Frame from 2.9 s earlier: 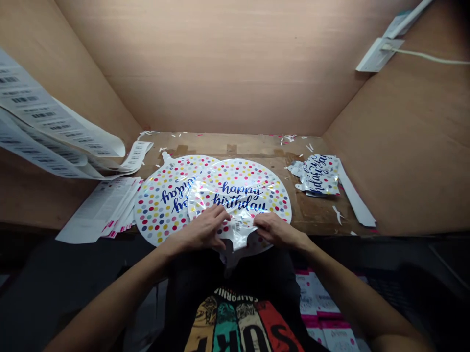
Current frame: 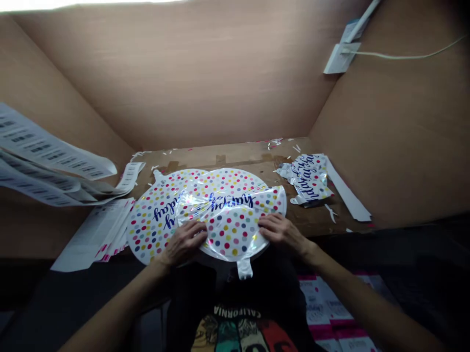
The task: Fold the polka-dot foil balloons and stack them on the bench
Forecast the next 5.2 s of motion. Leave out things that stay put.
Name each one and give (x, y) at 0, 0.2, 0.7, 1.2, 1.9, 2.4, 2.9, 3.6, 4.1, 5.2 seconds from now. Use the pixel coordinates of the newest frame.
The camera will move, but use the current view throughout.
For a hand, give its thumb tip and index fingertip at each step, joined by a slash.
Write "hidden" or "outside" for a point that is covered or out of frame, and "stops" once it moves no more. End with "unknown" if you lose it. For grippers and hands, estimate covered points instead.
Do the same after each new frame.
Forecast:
polka-dot birthday foil balloon: (235, 221) (231, 222) (237, 221) (238, 228) (238, 234) (240, 246) (275, 210) (310, 174) stops
polka-dot birthday foil balloon: (229, 181) (229, 181) (229, 181) (229, 181) (229, 181) (229, 181) (229, 181) (223, 210) (228, 193) (245, 213)
left hand: (203, 237)/(208, 238) (200, 239)/(205, 241) (230, 219)/(227, 213) (230, 220)/(228, 220) (236, 238)/(234, 233) (239, 233)/(230, 243) (217, 234)/(217, 237) (220, 225)/(210, 233) (216, 196)/(215, 188) (230, 204)/(226, 206)
right hand: (266, 232)/(262, 234) (265, 233)/(263, 235) (263, 216)/(267, 217) (246, 218)/(244, 214) (250, 223)/(246, 215) (251, 231)/(245, 230) unknown

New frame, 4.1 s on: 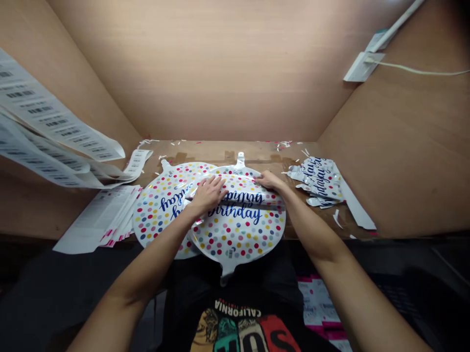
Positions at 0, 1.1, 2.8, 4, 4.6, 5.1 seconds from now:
polka-dot birthday foil balloon: (239, 189) (256, 211) (251, 226) (248, 222) (320, 175) (321, 179)
left hand: (226, 191)/(225, 183) (240, 200)/(236, 201) (239, 214)/(235, 215) (241, 216)/(238, 201) (235, 241)/(243, 231) (237, 240)/(236, 230)
right hand: (256, 181)/(262, 186) (286, 203)/(294, 187) (258, 213)/(255, 210) (258, 208)/(256, 208) (332, 174)/(335, 176) (299, 191)/(304, 181)

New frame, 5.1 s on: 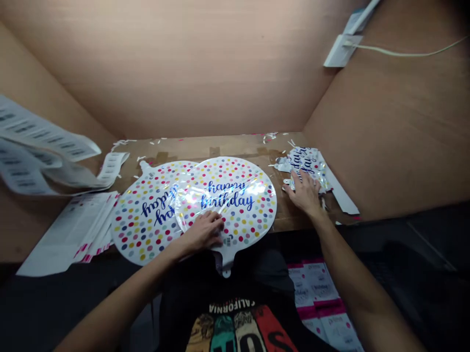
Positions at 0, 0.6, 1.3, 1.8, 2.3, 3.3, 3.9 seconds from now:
polka-dot birthday foil balloon: (227, 200) (223, 206) (219, 210) (217, 185) (224, 174) (257, 198) (236, 216)
left hand: (225, 238)/(225, 227) (225, 232)/(221, 228) (218, 222)/(218, 216) (188, 181)/(188, 190) (212, 183)/(205, 171) (226, 198)/(232, 195) (206, 239)/(217, 227)
right hand: (286, 182)/(291, 172) (239, 233)/(245, 228) (250, 214)/(248, 218) (262, 195)/(257, 196) (257, 169)/(261, 171) (281, 190)/(289, 167) (271, 233)/(257, 224)

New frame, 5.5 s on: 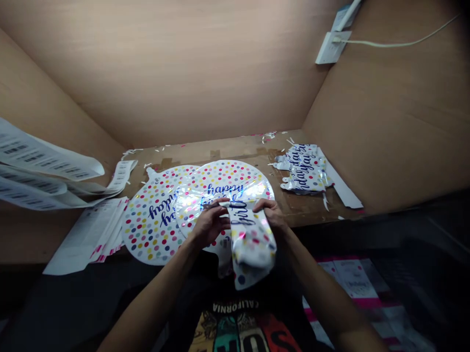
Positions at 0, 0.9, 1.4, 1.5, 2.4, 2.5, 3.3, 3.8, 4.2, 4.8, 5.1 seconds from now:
polka-dot birthday foil balloon: (251, 238) (240, 226) (304, 163) (304, 166) stops
polka-dot birthday foil balloon: (224, 193) (224, 193) (224, 193) (224, 193) (200, 210) (195, 211) (167, 209) (154, 210) (170, 210) (216, 182) (216, 177)
left hand: (226, 207)/(230, 210) (235, 215)/(235, 213) (226, 235)/(230, 232) (219, 242)/(221, 235) (223, 219)/(219, 228) (222, 219)/(217, 227) (206, 224)/(217, 219) (213, 243)/(216, 231) (208, 209)/(210, 207) (209, 196)/(206, 184) (207, 192)/(202, 182)
right hand: (255, 210)/(253, 211) (248, 209)/(244, 211) (306, 166)/(307, 163) (303, 171)/(309, 161) (238, 232)/(238, 224) (237, 229)/(238, 230) (234, 217)/(247, 220) (238, 204)/(249, 207) (233, 213)/(242, 217) (233, 169)/(242, 171) (256, 178)/(260, 182)

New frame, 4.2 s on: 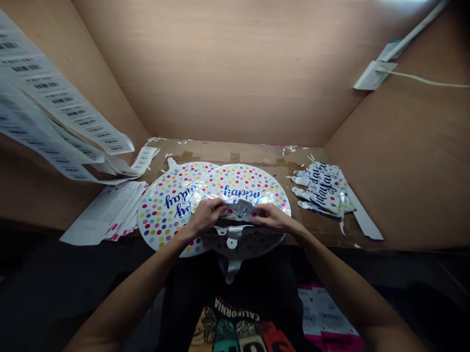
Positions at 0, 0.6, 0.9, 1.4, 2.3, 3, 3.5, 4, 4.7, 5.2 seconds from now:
polka-dot birthday foil balloon: (242, 203) (245, 185) (245, 184) (254, 199) (248, 216) (252, 218) (259, 223) (251, 224) (256, 224) (325, 183)
left hand: (227, 209)/(229, 207) (227, 196)/(225, 184) (225, 192)/(220, 181) (231, 189)/(220, 181) (217, 228)/(223, 231) (252, 214)/(246, 211) (248, 211)/(246, 211) (252, 227)/(250, 225) (256, 228)/(254, 211) (230, 247)/(233, 239)
right hand: (253, 218)/(261, 223) (254, 174)/(263, 178) (274, 187)/(276, 193) (298, 208)/(306, 211) (278, 232)/(271, 232) (285, 212)/(287, 211) (270, 212)/(267, 208) (264, 218)/(257, 210) (263, 215)/(261, 220) (318, 194)/(325, 185)

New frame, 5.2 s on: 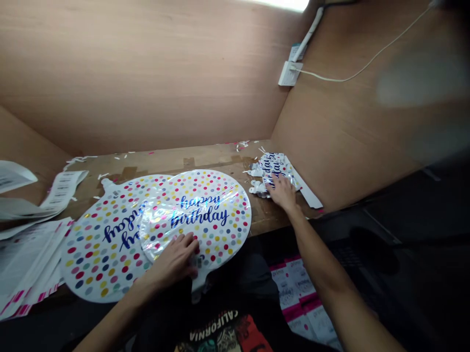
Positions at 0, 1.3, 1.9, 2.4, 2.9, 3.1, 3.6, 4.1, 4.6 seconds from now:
polka-dot birthday foil balloon: (198, 216) (197, 206) (196, 207) (197, 207) (218, 213) (220, 213) (210, 207) (198, 235) (208, 235)
left hand: (194, 264)/(196, 253) (181, 215)/(186, 197) (176, 215)/(182, 199) (181, 214)/(178, 198) (176, 200)/(180, 191) (207, 209)/(198, 198) (174, 208)/(172, 212) (167, 251)/(170, 256) (206, 222)/(205, 219)
right hand: (270, 183)/(275, 173) (215, 184)/(221, 186) (226, 191)/(230, 194) (231, 185)/(234, 188) (262, 216)/(269, 215) (258, 215)/(266, 214) (239, 179)/(237, 166) (239, 227)/(238, 230) (241, 214)/(245, 212)

